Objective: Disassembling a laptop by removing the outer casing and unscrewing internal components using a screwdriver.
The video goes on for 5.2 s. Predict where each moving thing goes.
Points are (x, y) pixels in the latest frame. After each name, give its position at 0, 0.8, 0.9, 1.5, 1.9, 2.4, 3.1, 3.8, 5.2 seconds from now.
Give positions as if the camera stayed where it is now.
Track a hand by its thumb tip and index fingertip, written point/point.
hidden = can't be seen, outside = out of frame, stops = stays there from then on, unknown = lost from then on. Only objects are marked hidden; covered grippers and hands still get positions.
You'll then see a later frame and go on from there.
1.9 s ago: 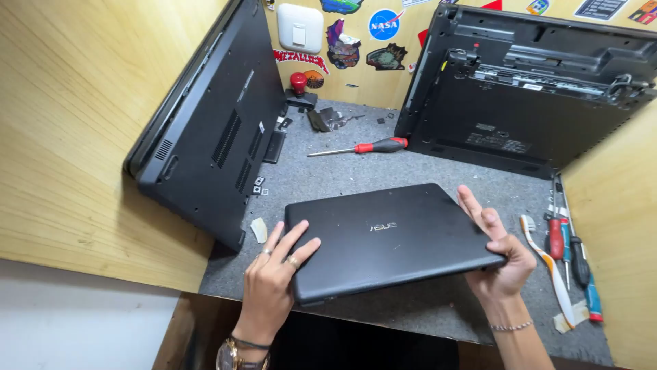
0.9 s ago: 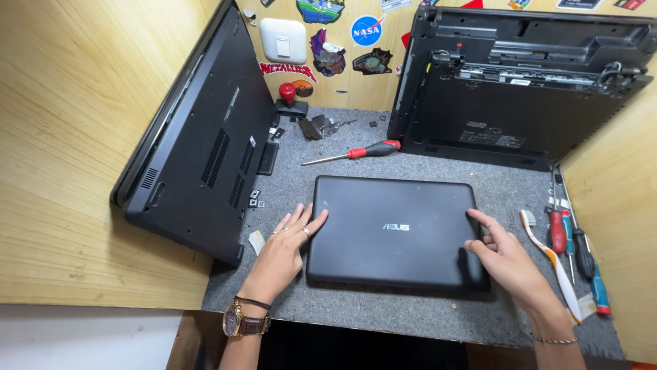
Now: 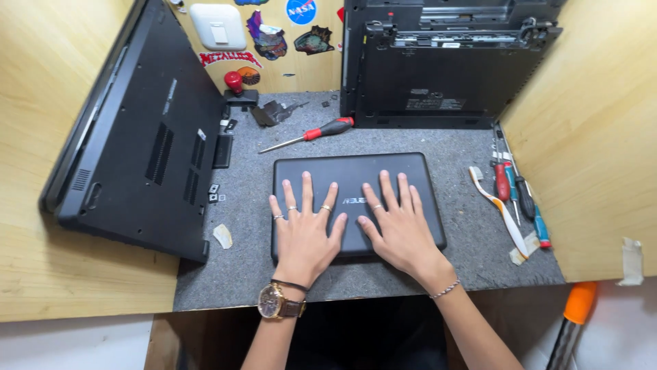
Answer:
small black ASUS laptop: (356, 206) (360, 205) (360, 205) (360, 205) (360, 205) (351, 205) (365, 218) (364, 214) (363, 203)
white and orange toothbrush: (501, 209) (505, 214) (504, 211) (456, 203) (475, 193) (482, 211) stops
left hand: (346, 217)/(334, 186) (343, 262)/(298, 203) (339, 264)/(293, 205) (333, 262)/(311, 227) (324, 252)/(305, 223) (294, 225)/(266, 189) (306, 204)/(317, 184) (321, 178)/(303, 156) (381, 245)/(406, 231)
right hand: (360, 219)/(365, 187) (502, 218)/(505, 210) (501, 215)/(505, 208) (447, 200)/(449, 197) (463, 199)/(479, 185) (377, 175)/(390, 163) (404, 225)/(423, 213) (386, 218)/(406, 197) (430, 220)/(446, 214)

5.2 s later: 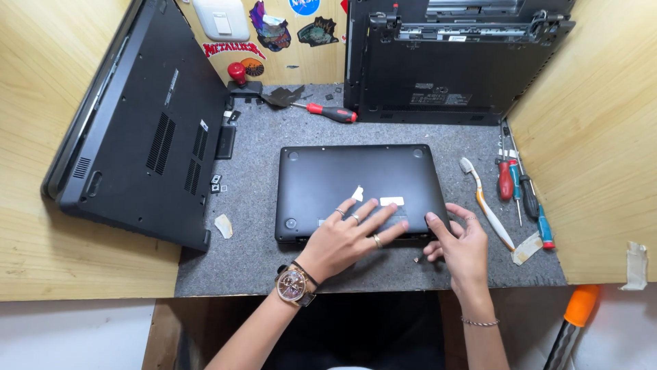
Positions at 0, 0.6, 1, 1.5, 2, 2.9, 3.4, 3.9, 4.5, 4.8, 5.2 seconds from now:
laptop bottom cover with silver lining: (361, 190) (358, 190) (358, 188) (369, 122) (290, 93) (281, 97) stops
crumpled copper foil piece: hidden hidden hidden (364, 208) (364, 208) (360, 202) (372, 185) (358, 216) (363, 220) (359, 216) (355, 220)
left hand: (378, 236)/(403, 223) (322, 240)/(266, 187) (321, 240)/(251, 189) (319, 237)/(289, 205) (315, 240)/(290, 208) (318, 238)/(289, 210) (318, 238)/(289, 210) (366, 225)/(355, 198) (354, 214)/(355, 214) (351, 212)/(353, 213) (349, 216)/(352, 218)
right hand: (428, 212)/(446, 206) (357, 237)/(356, 205) (355, 233)/(356, 203) (369, 97)/(379, 98) (281, 48)/(289, 52) (360, 211)/(357, 203) (382, 190)/(374, 194) (367, 217)/(356, 219) (377, 217)/(371, 216) (364, 221)/(366, 205) (359, 229)/(356, 222)

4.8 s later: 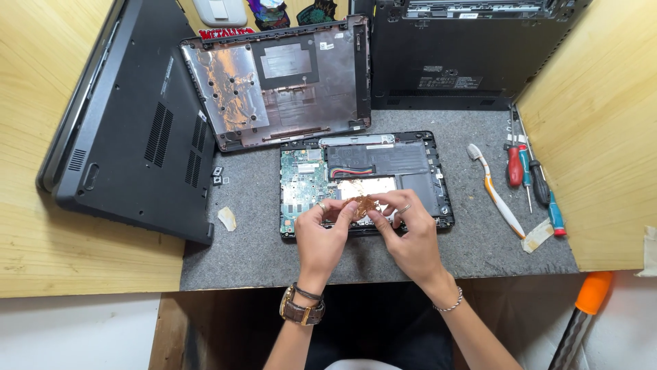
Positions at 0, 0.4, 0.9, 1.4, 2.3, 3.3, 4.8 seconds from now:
crumpled copper foil piece: (363, 207) (359, 211) (359, 217) (356, 206) (360, 208) (354, 202) (465, 118)
left hand: (355, 203)/(357, 204) (353, 207)/(356, 209) (357, 213)/(360, 215) (349, 205)/(352, 208) (351, 205)/(356, 207) (347, 201)/(349, 209) (266, 184)/(274, 182)
right hand: (368, 212)/(371, 196) (364, 220)/(361, 213) (359, 225)/(368, 226) (368, 220)/(367, 216) (366, 221)/(371, 217) (367, 200)/(364, 197) (486, 94)/(493, 91)

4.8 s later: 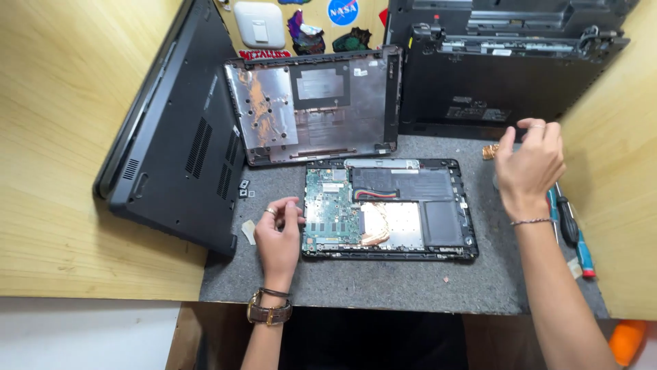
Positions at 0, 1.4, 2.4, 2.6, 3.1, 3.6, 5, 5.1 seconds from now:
red-handled screwdriver: (539, 195) (539, 195) (540, 191) (567, 188) (602, 257) (598, 230) (557, 217) (557, 217)
red and black screwdriver: hidden hidden hidden hidden hidden hidden (345, 120) (358, 122)
left hand: (291, 204)/(298, 202) (319, 218)/(303, 198) (310, 220)/(307, 206) (310, 221)/(308, 208) (294, 226)/(299, 217) (297, 225)/(300, 217) (378, 139)/(351, 114) (388, 122)/(361, 90)
right hand: (514, 130)/(521, 128) (422, 134)/(428, 111) (528, 206)/(550, 201) (571, 197)/(581, 196) outside/(622, 254) (612, 251)/(628, 241) (365, 137)/(369, 118) (391, 139)/(395, 127)

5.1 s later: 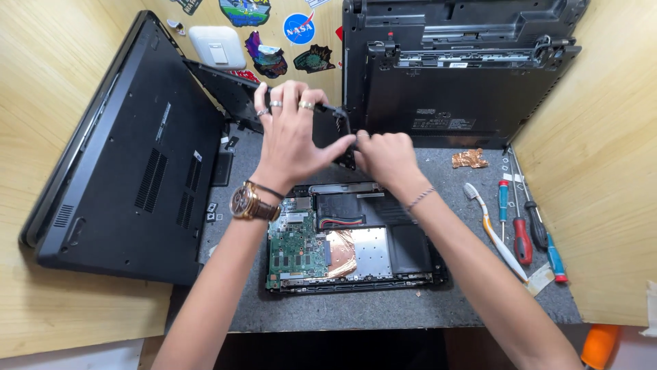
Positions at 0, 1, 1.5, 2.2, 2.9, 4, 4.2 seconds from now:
laptop bottom cover with silver lining: (275, 115) (293, 99) stops
red and black screwdriver: (330, 134) (466, 152) (477, 161) (492, 199) (444, 183) (445, 188) (447, 195)
left hand: (351, 137)/(321, 106) (392, 178)/(397, 169) (399, 196)/(409, 189) (396, 197)/(400, 199) (443, 201)/(449, 196) (454, 213)/(427, 206) (457, 221)/(430, 207)
right hand: (364, 150)/(367, 137) (517, 123)/(491, 116) (521, 142)/(515, 129) (534, 188)/(532, 172) (449, 173)/(459, 134) (455, 159)/(456, 135) (435, 172)/(449, 152)

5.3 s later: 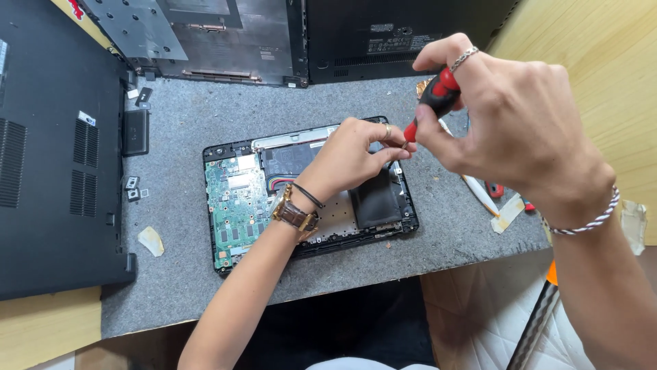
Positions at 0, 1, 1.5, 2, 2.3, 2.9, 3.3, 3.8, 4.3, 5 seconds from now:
red and black screwdriver: (414, 131) (412, 131) (436, 126) (422, 129) (416, 130) (412, 138) (427, 127) (427, 131) (420, 132) (446, 121)
left hand: (407, 153)/(406, 157) (415, 163)/(402, 157) (400, 158)/(404, 157) (395, 163)/(399, 157) (404, 159)/(412, 151) (407, 163)/(394, 160) (397, 166)/(402, 147) (395, 161)/(396, 160) (394, 163)/(391, 163) (396, 165)/(388, 166)
right hand: (422, 105)/(427, 68) (409, 111)/(426, 68) (449, 103)/(464, 65) (431, 104)/(456, 90) (443, 121)/(420, 78) (402, 122)/(431, 81) (436, 97)/(465, 74) (442, 103)/(466, 83) (430, 102)/(454, 86) (463, 81)/(493, 67)

